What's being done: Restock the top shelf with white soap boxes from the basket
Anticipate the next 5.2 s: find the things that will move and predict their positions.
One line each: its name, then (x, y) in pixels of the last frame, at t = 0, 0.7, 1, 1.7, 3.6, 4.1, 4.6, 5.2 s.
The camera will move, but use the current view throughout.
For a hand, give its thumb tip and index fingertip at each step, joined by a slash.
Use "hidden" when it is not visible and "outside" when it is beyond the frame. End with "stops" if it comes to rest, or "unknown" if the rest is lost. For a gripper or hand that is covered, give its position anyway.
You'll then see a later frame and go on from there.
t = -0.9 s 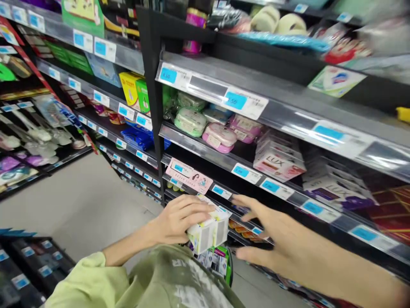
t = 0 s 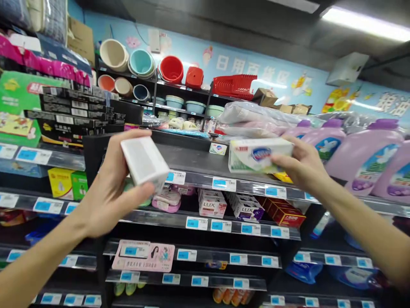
white soap box: (145, 163) (205, 143) (206, 147) (204, 146) hidden hidden hidden hidden
white soap box: (259, 156) (227, 150) (223, 149) (219, 148) hidden hidden hidden hidden
left hand: (153, 179)/(147, 134) (204, 151)/(209, 141) (208, 151)/(212, 143) (206, 148)/(214, 141) outside outside outside outside
right hand: (266, 159)/(268, 151) (233, 151)/(234, 148) (228, 153)/(230, 147) (223, 149)/(225, 145) outside unknown

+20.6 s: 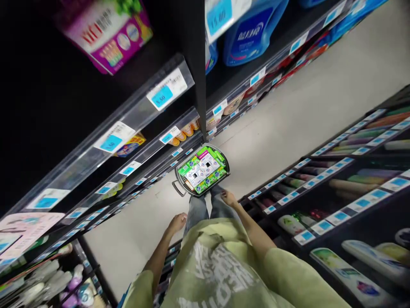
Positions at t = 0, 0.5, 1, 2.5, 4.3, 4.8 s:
green laundry soap pack: (184, 169) (184, 169) (188, 167) (191, 189) (184, 208) (175, 232)
green laundry soap pack: (193, 162) (193, 162) (194, 161) (206, 166) (203, 172) (182, 206)
left hand: (188, 218)/(188, 219) (183, 186)/(182, 178) (188, 173)/(185, 164) (190, 191)/(188, 186) (188, 201)/(196, 210) unknown
right hand: (219, 195)/(220, 193) (218, 182)/(218, 172) (197, 163)/(190, 160) (205, 171)/(206, 165) (204, 174)/(200, 175) (186, 201)/(185, 203)

